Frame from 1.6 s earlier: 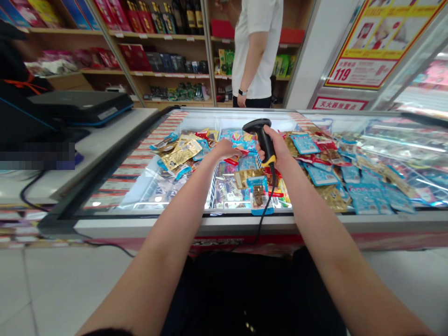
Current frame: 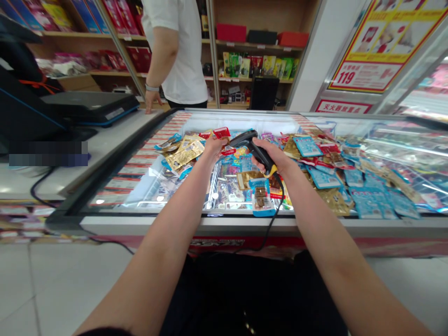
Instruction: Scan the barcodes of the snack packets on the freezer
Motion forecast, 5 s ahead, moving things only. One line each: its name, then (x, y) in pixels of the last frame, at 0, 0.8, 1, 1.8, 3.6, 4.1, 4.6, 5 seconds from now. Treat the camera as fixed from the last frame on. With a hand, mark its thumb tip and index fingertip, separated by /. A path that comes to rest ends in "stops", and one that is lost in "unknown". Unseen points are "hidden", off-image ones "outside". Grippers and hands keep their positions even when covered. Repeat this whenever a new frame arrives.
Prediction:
black and yellow barcode scanner: (255, 147) (262, 140) (262, 140) (265, 139) (257, 146) stops
red snack packet: (218, 135) (211, 140) (207, 142) (196, 147) (196, 147) (196, 147) hidden hidden
blue snack packet: (248, 164) (248, 164) (248, 164) (249, 153) (229, 139) (226, 139) (197, 138) (191, 142)
left hand: (228, 142)/(225, 138) (229, 149)/(225, 145) (223, 149)/(222, 146) (249, 164)/(243, 145) (229, 145)/(225, 137) (224, 144)/(221, 135) (197, 135)/(189, 128) (202, 142)/(187, 133)
right hand: (252, 138)/(246, 152) (262, 127)/(252, 140) (264, 126)/(254, 139) (265, 124)/(254, 137) (255, 136)/(249, 149) stops

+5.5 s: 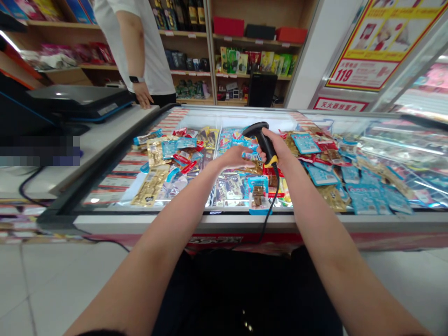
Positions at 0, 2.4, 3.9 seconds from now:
black and yellow barcode scanner: (262, 138) (252, 145) (266, 134)
gold snack packet: (251, 164) hidden (190, 143)
blue snack packet with clear window: (258, 195) (258, 195) (257, 174)
right hand: (261, 124)/(253, 138) (249, 135)/(251, 150) (268, 119)/(256, 134)

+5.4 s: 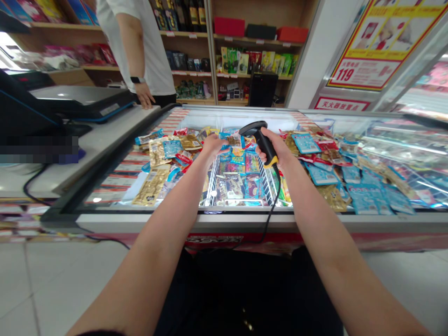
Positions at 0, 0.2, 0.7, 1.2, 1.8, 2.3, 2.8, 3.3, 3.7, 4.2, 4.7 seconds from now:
black and yellow barcode scanner: (260, 137) (259, 137) (260, 137) (260, 138) (262, 137) (267, 135) (266, 134) (261, 138) (263, 136) (257, 140) (254, 144)
blue snack packet with clear window: (232, 142) (232, 141) (231, 142) (195, 133) (197, 146) (188, 144) stops
red snack packet: hidden hidden (245, 141) (245, 141) (245, 141) (245, 141) (243, 140) (240, 145) (241, 141) (225, 141) (225, 139)
left hand: (232, 141)/(224, 139) (232, 140)/(224, 140) (231, 137)/(222, 137) (184, 122)/(182, 123) (195, 134)/(181, 124) (244, 146)/(245, 138) (244, 142)/(239, 133) (241, 154)/(236, 138) (244, 148)/(237, 134) (233, 138)/(229, 137) (230, 137)/(227, 136)
right hand: (261, 125)/(255, 140) (261, 127)/(254, 140) (261, 126)/(255, 141) (261, 127)/(255, 141) (262, 126)/(254, 139) (269, 121)/(259, 133) (267, 121)/(257, 133) (261, 125)/(252, 137) (263, 123)/(254, 136) (255, 129)/(248, 141) (250, 134)/(248, 148)

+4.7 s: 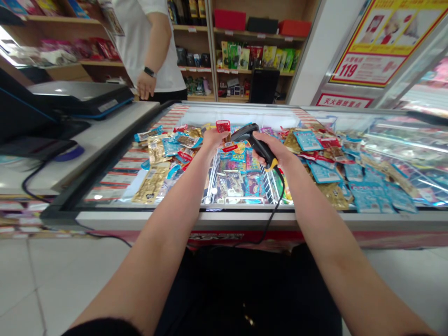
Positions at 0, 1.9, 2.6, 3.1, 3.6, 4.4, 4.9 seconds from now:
black and yellow barcode scanner: (255, 141) (263, 134) (271, 127) (372, 131) (319, 147) (278, 142) (255, 137)
red snack packet: (225, 135) (191, 121) (169, 137) stops
blue snack packet: (308, 140) (308, 140) (308, 140) (314, 139) (289, 144) (241, 148) (237, 148)
left hand: (230, 134)/(228, 133) (202, 122)/(192, 117) (234, 131)/(230, 118) (321, 147)/(313, 129) (298, 155)/(291, 136) (244, 152)/(243, 137) (241, 157)/(230, 139)
right hand: (251, 131)/(249, 146) (262, 119)/(254, 134) (273, 110)/(260, 126) (391, 120)/(362, 127) (327, 132)/(315, 145) (276, 130)/(274, 143) (254, 120)/(247, 136)

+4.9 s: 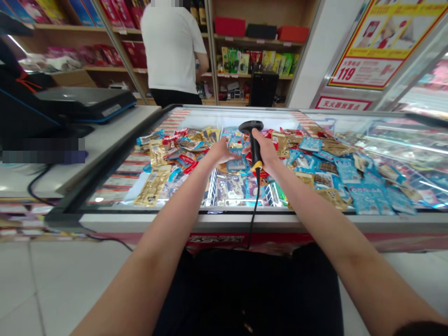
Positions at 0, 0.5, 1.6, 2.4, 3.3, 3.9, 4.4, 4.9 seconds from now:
blue snack packet: (237, 151) (236, 145) (231, 133) (230, 132) (229, 132) (189, 121) (183, 138) (178, 138)
left hand: (240, 159)/(230, 142) (237, 155)/(229, 148) (228, 140)/(220, 136) (227, 141)/(221, 138) (226, 141)/(219, 138) (180, 127)/(180, 122) (191, 136)/(179, 127) (237, 146)/(229, 146)

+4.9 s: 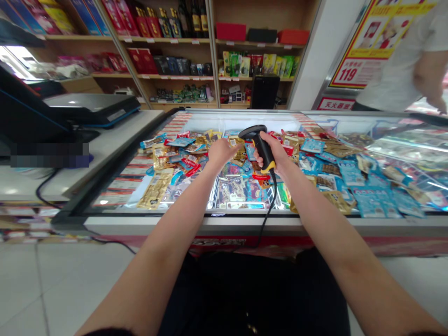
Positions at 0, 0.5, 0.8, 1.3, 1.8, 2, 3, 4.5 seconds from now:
long gold snack packet: (238, 149) (236, 146) (227, 141) (229, 141) (229, 141) (229, 141) (227, 139) (182, 140)
left hand: (239, 149)/(231, 149) (234, 144)/(228, 140) (226, 134)/(221, 134) (228, 135)/(222, 134) (228, 135)/(222, 134) (228, 135)/(222, 135) (228, 135)/(220, 135) (186, 141)/(176, 133)

